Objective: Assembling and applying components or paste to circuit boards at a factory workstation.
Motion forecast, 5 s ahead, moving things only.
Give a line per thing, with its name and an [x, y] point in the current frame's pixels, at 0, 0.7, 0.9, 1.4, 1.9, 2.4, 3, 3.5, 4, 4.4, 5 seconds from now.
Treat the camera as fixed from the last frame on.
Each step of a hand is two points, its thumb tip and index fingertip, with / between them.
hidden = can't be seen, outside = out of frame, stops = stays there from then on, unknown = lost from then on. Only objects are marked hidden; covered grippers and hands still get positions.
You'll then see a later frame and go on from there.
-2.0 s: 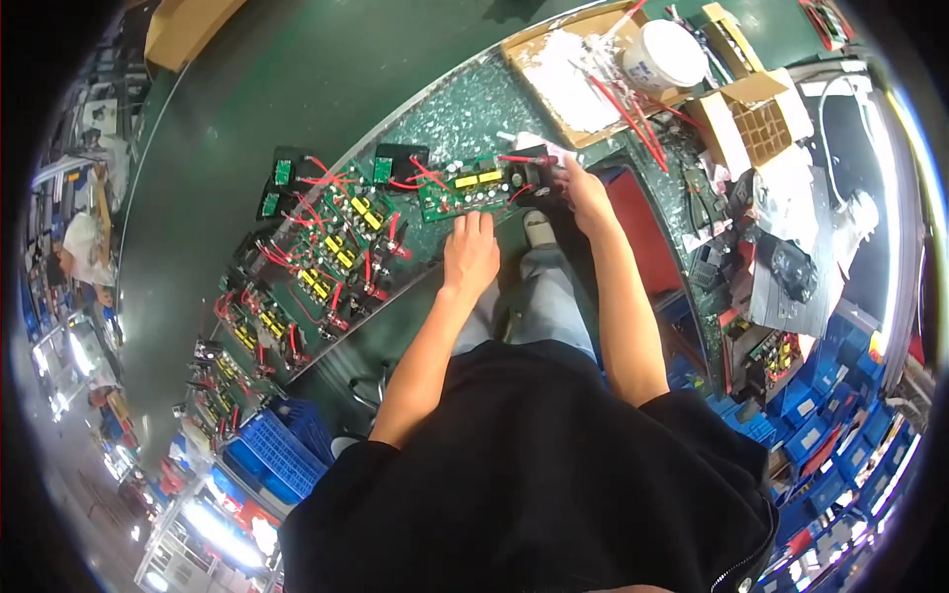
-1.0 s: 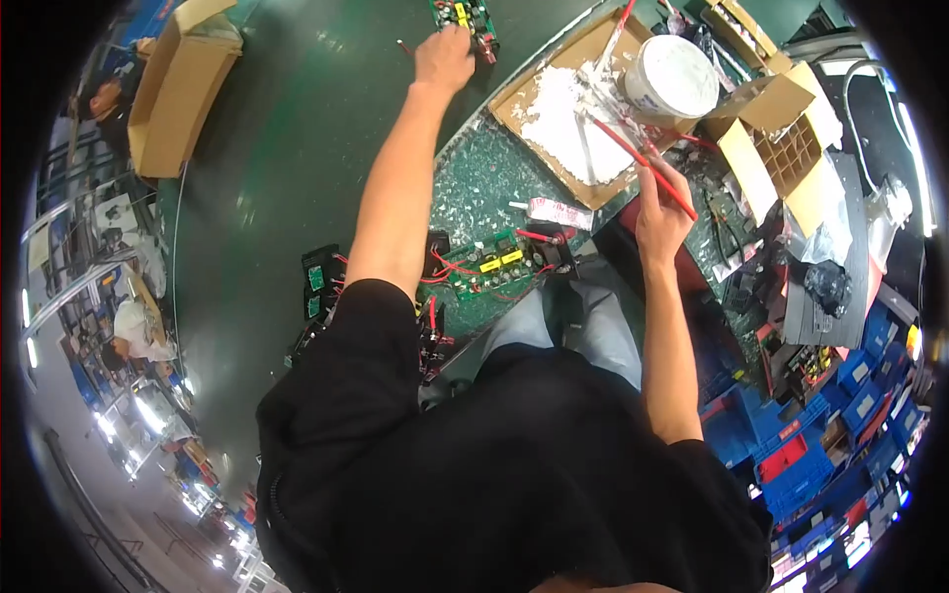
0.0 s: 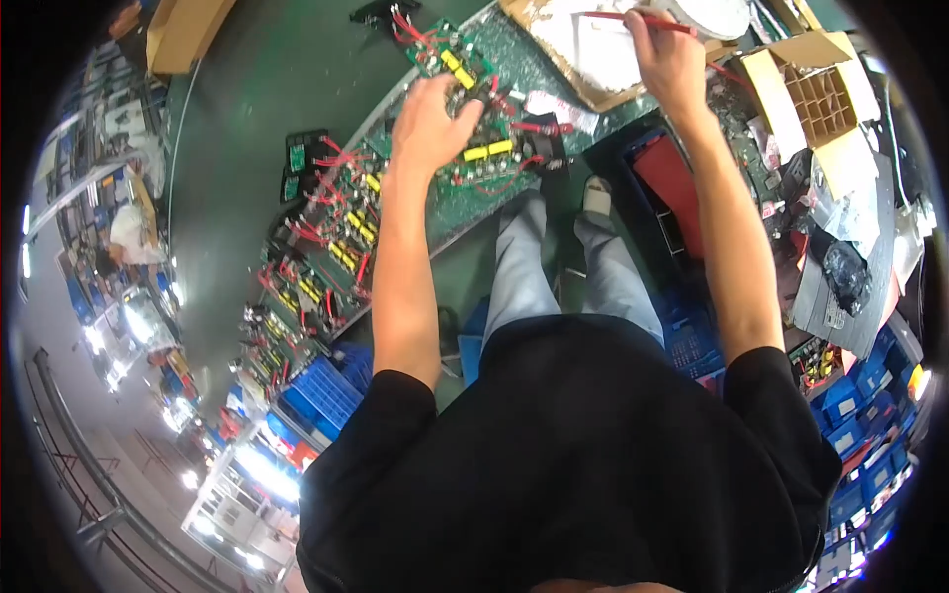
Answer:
green circuit board with yellow transformers: [486, 153] [504, 138] [496, 144] [494, 164] [496, 163] [496, 160] stops
red-handled paste brush: [635, 19] [604, 307] [557, 314] [520, 260] [504, 254] [503, 263] [516, 259] [504, 266] [503, 265] [495, 267] [484, 275]
left hand: [480, 101]/[455, 83] [468, 166]/[461, 139] [471, 181]/[455, 147] [484, 210]/[440, 180] [484, 179]/[444, 174] [476, 171]/[445, 171] stops
right hand: [630, 20]/[636, 16] [641, 332]/[644, 313] [584, 319]/[582, 309] [517, 264]/[530, 259] [499, 256]/[510, 254] [503, 260]/[512, 256] [527, 262]/[526, 252] [517, 270]/[514, 260] [514, 272]/[511, 260] [503, 268]/[501, 259] [485, 272]/[491, 268]

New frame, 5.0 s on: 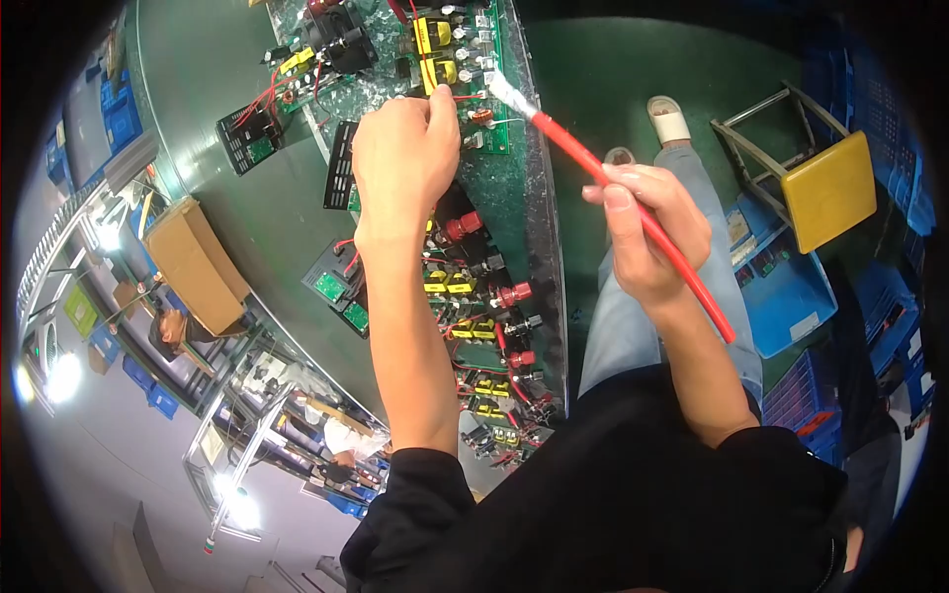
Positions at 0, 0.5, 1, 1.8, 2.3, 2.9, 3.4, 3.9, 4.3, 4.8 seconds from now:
green circuit board with yellow transformers: [439, 55] [442, 54] [405, 62] [440, 72] [421, 128] [210, 453] [675, 526] [805, 325] [786, 277] [798, 399]
red-handled paste brush: [614, 187] [593, 175] hidden hidden hidden hidden hidden hidden hidden hidden
left hand: [446, 90]/[437, 135] [450, 90]/[441, 132] [488, 145]/[463, 118] [702, 358]/[708, 358] [819, 304]/[816, 304] [763, 347]/[765, 337] [885, 162]/[888, 150] [812, 23]/[815, 21] [814, 2]/outside [834, 100]/[835, 98]
right hand: [618, 184]/[618, 168] [597, 185]/[596, 168] unknown

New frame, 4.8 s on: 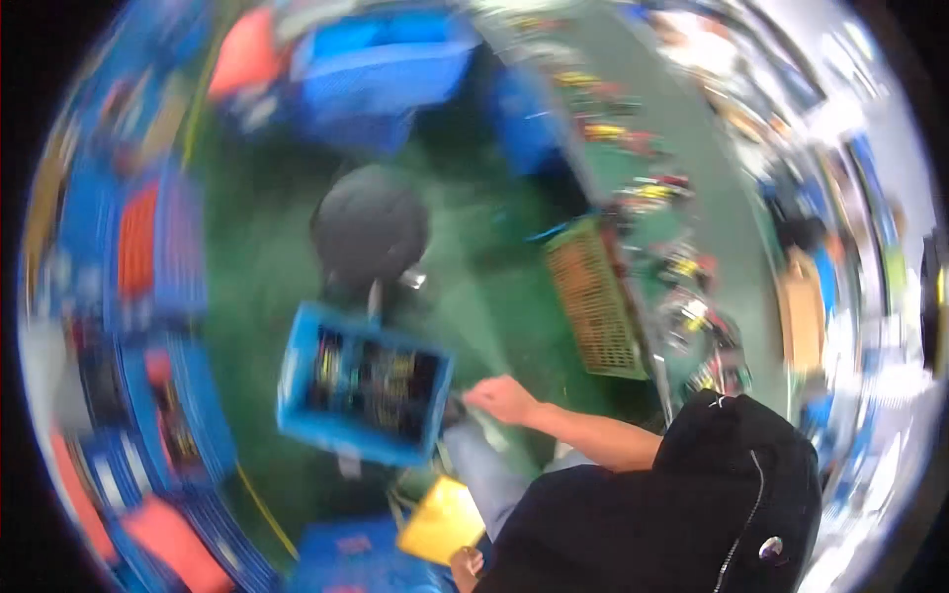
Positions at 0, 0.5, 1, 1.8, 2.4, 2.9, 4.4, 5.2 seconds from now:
left hand: [469, 544]/[474, 547] [581, 348]/[579, 352] [712, 476]/[699, 474] [705, 479]/[698, 480] [727, 481]/[722, 477] [730, 487]/[731, 481] [720, 450]/[722, 445] [719, 437]/[720, 431]
right hand: [476, 392]/[474, 394] [726, 497]/[722, 497] [700, 498]/[688, 517] [718, 484]/[715, 481] [726, 484]/[720, 486] [725, 499]/[737, 501] [703, 477]/[702, 479] [700, 477]/[699, 481]

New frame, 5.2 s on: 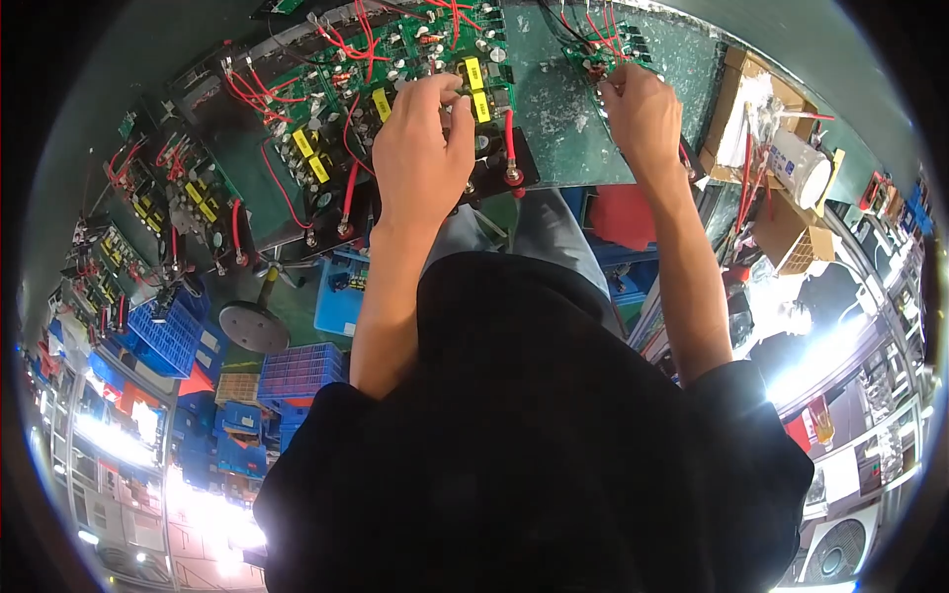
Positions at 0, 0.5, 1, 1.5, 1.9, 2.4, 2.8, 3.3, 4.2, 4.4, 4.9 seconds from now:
green circuit board with yellow transformers: [623, 71] [621, 91] stops
white and pink glue tube: hidden hidden [657, 139] [667, 152] [728, 230] [713, 213] [712, 150] [669, 111] [668, 119] stops
left hand: [468, 103]/[459, 83] [438, 118]/[421, 97] [651, 147]/[633, 126] [589, 127]/[572, 120] [704, 220]/[693, 202] [680, 190]/[671, 188] [642, 127]/[621, 130] [587, 106]/[574, 110] [591, 111]/[579, 116] stops
right hand: [607, 85]/[621, 85] [655, 103]/[672, 96] [718, 165]/[713, 162] [680, 161]/[674, 162] [730, 238]/[728, 238] [717, 225]/[709, 189] [683, 121]/[670, 120] [638, 96]/[637, 86] [633, 98]/[638, 93] stops

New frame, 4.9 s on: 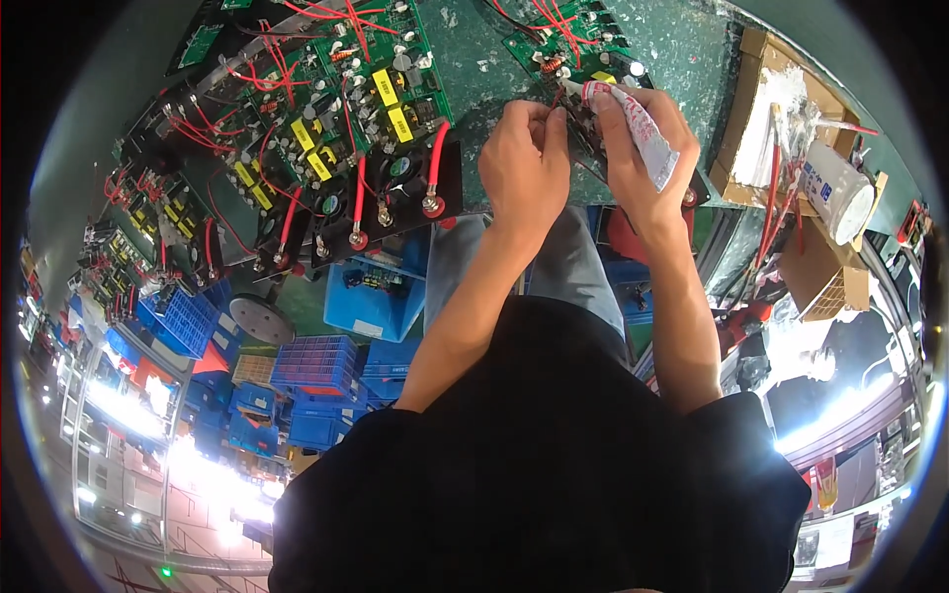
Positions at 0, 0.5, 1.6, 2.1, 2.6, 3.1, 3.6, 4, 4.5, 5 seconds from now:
red-handled paste brush: [776, 178] [776, 178] [776, 178] [779, 191] [802, 185] [771, 191] stops
white and pink glue tube: [636, 126] [644, 123] [693, 156] [704, 165] stops
left hand: [562, 114]/[549, 120] [562, 114]/[549, 120] [491, 196]/[479, 178] [449, 196]/[439, 182] [525, 127]/[527, 110] [550, 86]/[632, 48] [562, 84]/[627, 49] [565, 82]/[634, 52] stops
right hand: [607, 97]/[619, 95] [607, 95]/[619, 93] [679, 160]/[665, 158] [778, 205]/[775, 198] [795, 193]/[803, 181] [753, 192]/[744, 172] [689, 231]/[713, 233] [583, 126]/[659, 84] [585, 119]/[645, 83] [589, 130]/[649, 84]

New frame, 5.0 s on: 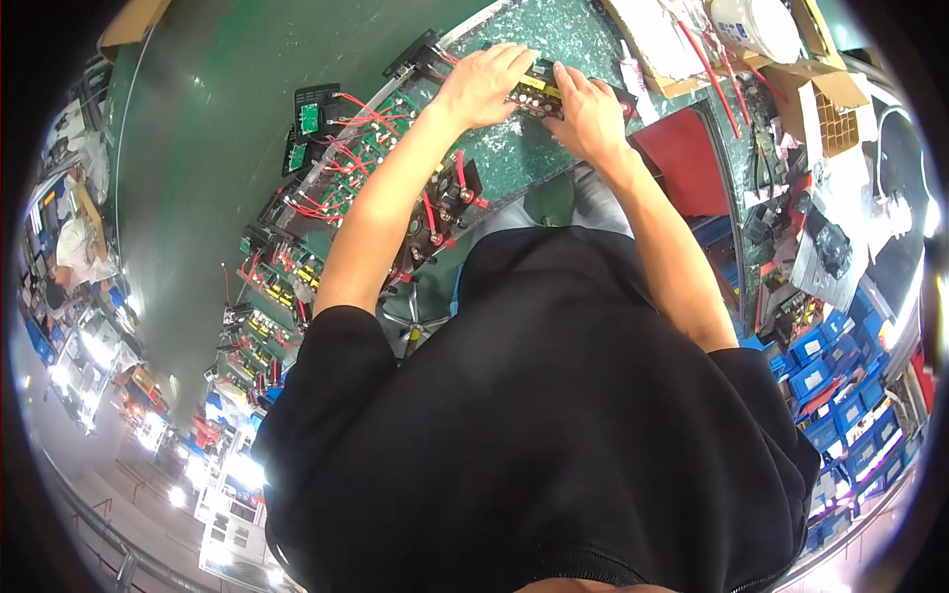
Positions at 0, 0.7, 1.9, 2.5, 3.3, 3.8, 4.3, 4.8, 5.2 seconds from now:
green circuit board with yellow transformers: [537, 87] [538, 88] [516, 43] [526, 46] [534, 48] stops
red-handled paste brush: [707, 68] [707, 68] [700, 60] [628, 200] [558, 151] [545, 154] [532, 159] [650, 175] [666, 80]
left hand: [520, 96]/[539, 51] [488, 84]/[514, 33] [553, 8]/outside [495, 35]/[451, 39] [489, 23]/[450, 41] [489, 19]/[453, 42] [487, 13]/[451, 41] [469, 2]/[459, 5] outside
right hand: [555, 114]/[563, 62] [717, 114]/[701, 116] [708, 55]/[711, 48] [637, 194]/[638, 191] [569, 140]/[570, 135] [563, 142]/[559, 136] [544, 147]/[544, 142] [652, 161]/[660, 157] [670, 68]/[675, 59]

